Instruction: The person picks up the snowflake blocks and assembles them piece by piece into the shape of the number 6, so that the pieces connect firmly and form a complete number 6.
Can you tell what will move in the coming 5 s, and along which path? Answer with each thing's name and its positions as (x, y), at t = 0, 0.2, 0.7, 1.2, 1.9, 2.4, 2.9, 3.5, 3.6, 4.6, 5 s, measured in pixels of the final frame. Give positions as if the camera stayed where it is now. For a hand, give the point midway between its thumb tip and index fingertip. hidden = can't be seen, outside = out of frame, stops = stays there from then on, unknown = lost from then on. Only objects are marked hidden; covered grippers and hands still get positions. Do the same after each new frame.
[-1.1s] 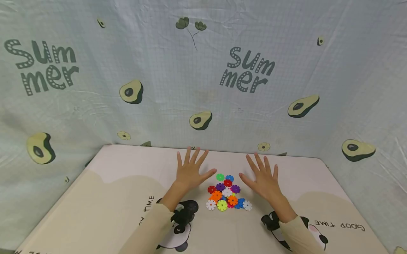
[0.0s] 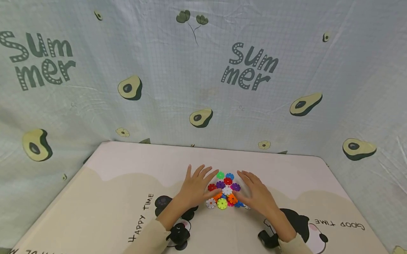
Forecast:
white snowflake block: (211, 203) (211, 203) (211, 203) (210, 203) (208, 198) (210, 199) (214, 197) (221, 198) (222, 198) (223, 201) (223, 203)
left hand: (216, 181) (215, 185) (211, 197) (209, 198) (207, 199) (207, 197) (210, 196) (217, 197) (217, 197) (219, 200) (219, 202)
right hand: (233, 183) (232, 190) (230, 199) (231, 197) (232, 195) (232, 194) (231, 195) (230, 197) (229, 197) (229, 197) (228, 200)

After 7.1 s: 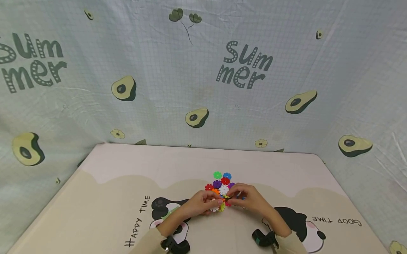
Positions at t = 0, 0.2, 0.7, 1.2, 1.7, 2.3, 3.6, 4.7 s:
blue snowflake block: hidden hidden (236, 200) (237, 199) (236, 199) (235, 197) (227, 195) (224, 197)
blue snowflake block: hidden hidden (241, 199) (241, 198) (244, 204) (247, 212) stops
right hand: (225, 199) (228, 198) (233, 200) (233, 199) (234, 196) (232, 192) (225, 193) (224, 195)

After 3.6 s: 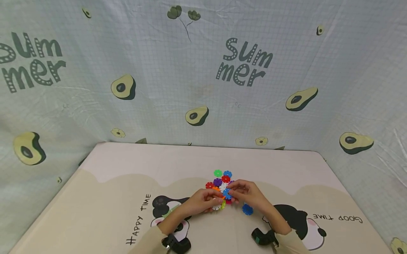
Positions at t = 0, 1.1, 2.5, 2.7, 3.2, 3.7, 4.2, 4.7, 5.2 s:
yellow snowflake block: (223, 204) (223, 204) (223, 204) (223, 204) (222, 204) (222, 201) (226, 195) stops
right hand: (226, 191) (224, 193) (223, 192) (221, 199) (220, 202) (223, 200) (224, 193) stops

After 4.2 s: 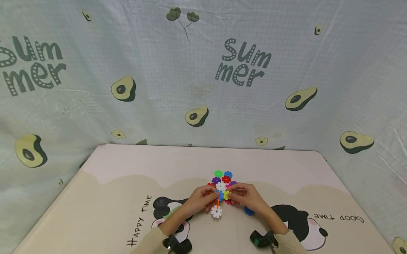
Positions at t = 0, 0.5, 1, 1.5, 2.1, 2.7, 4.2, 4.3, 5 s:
white snowflake block: (216, 212) (217, 210) (218, 212) (218, 212) (215, 215) (214, 217) (215, 218) (216, 217) (212, 223)
orange snowflake block: (218, 204) (217, 202) (219, 203) (218, 204) (217, 206) (217, 208) (217, 209) (217, 208) (213, 215)
blue snowflake block: (220, 195) (220, 194) (220, 196) (220, 196) (220, 199) (221, 202) (221, 203) (221, 201) (216, 208)

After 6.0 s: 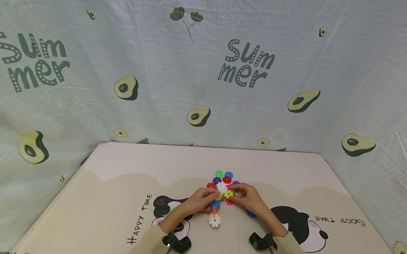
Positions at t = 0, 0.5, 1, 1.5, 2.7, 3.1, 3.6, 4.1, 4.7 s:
white snowflake block: (215, 221) (213, 216) (214, 219) (213, 220) (212, 224) (207, 225) (214, 227) (218, 229) (218, 231)
orange snowflake block: (214, 212) (212, 207) (215, 211) (214, 212) (213, 215) (209, 216) (214, 217) (216, 219) (216, 221)
yellow snowflake block: (229, 194) (229, 195) (230, 192) (227, 193) (224, 196) (223, 197) stops

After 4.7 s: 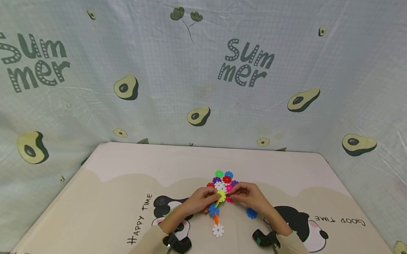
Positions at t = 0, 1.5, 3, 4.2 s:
white snowflake block: (218, 231) (219, 230) (231, 216) (234, 215)
orange snowflake block: (216, 220) (217, 219) (226, 211) (228, 211)
brown snowflake block: (229, 195) (226, 192) (220, 185) (216, 185)
left hand: (217, 199) (216, 198) (214, 194) (218, 189)
right hand: (228, 195) (227, 192) (228, 211) (228, 195)

